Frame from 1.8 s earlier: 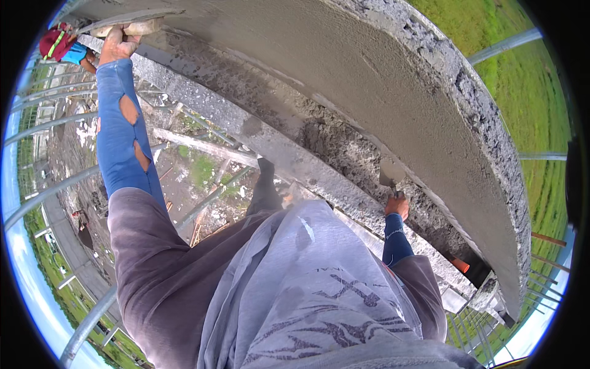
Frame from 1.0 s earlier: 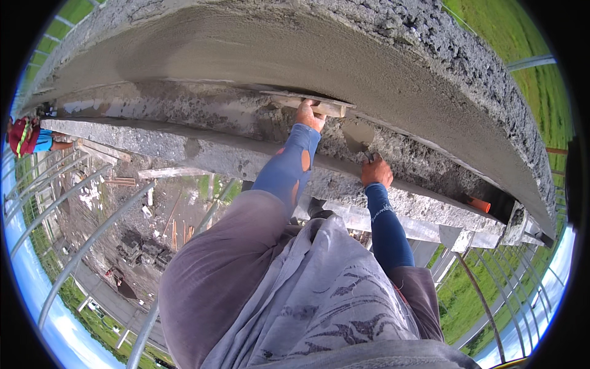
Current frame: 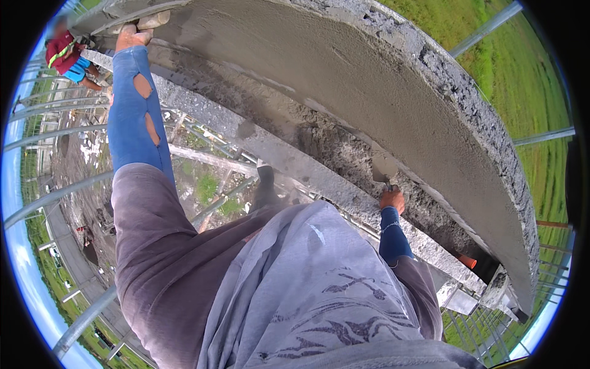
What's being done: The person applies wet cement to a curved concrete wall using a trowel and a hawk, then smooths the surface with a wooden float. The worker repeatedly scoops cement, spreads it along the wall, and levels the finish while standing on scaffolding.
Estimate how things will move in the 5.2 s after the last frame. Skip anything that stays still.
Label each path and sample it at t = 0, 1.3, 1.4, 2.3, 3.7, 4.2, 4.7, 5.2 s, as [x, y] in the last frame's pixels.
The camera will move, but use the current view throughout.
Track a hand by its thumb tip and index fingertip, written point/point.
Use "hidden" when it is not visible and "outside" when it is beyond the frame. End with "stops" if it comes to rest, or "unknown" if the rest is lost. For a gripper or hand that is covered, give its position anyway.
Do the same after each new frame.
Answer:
wooden float: [138, 18] [268, 146] [269, 146] [264, 148] [426, 218] [437, 232] [463, 258] [490, 281]
pointed metal trowel: [384, 167] [398, 189] [398, 187] [398, 188] [458, 307] [477, 292] [479, 296] [478, 305]
left hand: [142, 20]/[140, 16] [273, 149]/[278, 150] [273, 151]/[277, 152] [265, 157]/[271, 157] [425, 212]/[433, 216] [437, 227]/[442, 230] [462, 253]/[464, 255] [495, 271]/[493, 274]
right hand: [385, 188]/[392, 188] [405, 208]/[411, 204] [405, 209]/[411, 206] [403, 210]/[409, 208] [444, 315]/[438, 318] [463, 297]/[460, 297] [467, 301]/[464, 302] [469, 318]/[472, 318]

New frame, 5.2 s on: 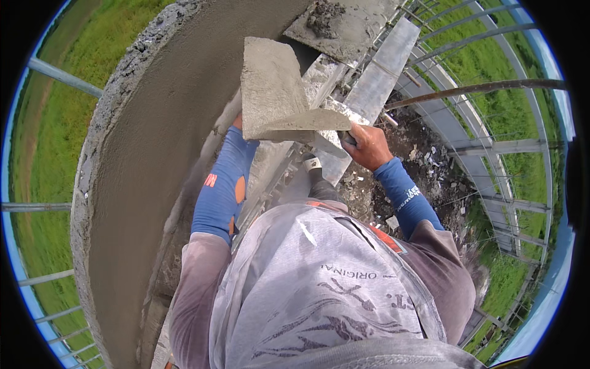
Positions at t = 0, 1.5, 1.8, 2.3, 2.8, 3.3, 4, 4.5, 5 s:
wooden float: [273, 89] [315, 35] [313, 35] [263, 77] [224, 154] [294, 103] [302, 112] stops
pointed metal trowel: [312, 122] [349, 28] [344, 26] [366, 18] [347, 9] [370, 24] [359, 35] [393, 10] [339, 1]
left hand: [242, 92]/[257, 85] [309, 29]/[313, 34] [311, 36]/[302, 36] [260, 81]/[254, 79] [223, 165]/[216, 160] [285, 121]/[282, 106] [298, 123]/[289, 106] [302, 122]/[295, 108] [300, 128]/[294, 114]
right hand: [343, 141]/[348, 131] [368, 47]/[372, 44] [370, 47]/[373, 43] [374, 34]/[375, 35] [360, 17]/[362, 22] [389, 39]/[388, 41] [377, 53]/[377, 54] [393, 22]/[395, 24] [352, 7]/[357, 14]

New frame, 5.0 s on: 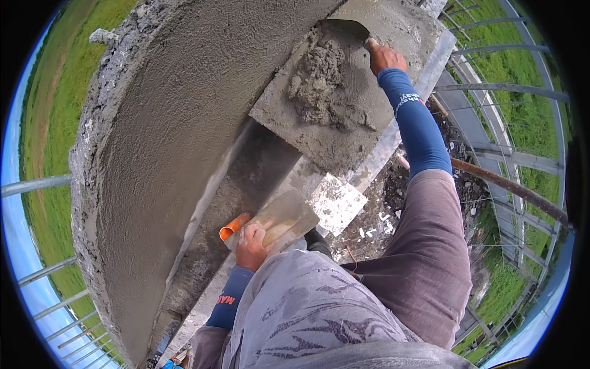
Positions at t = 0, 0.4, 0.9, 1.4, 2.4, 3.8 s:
wooden float: [277, 226] [276, 226] [276, 227] [277, 222] [201, 291] [184, 306]
pointed metal trowel: [348, 29] [349, 57] [399, 42] [369, 112] [355, 114] [175, 319]
left hand: [272, 244]/[265, 231] [272, 242]/[263, 231] [274, 240]/[264, 227] [273, 236]/[265, 221] [203, 302]/[194, 300] [179, 306]/[173, 298]
right hand: [370, 43]/[377, 51] [391, 75]/[380, 68] [414, 65]/[415, 66] [390, 145]/[390, 140] [354, 135]/[360, 139] [194, 321]/[182, 312]

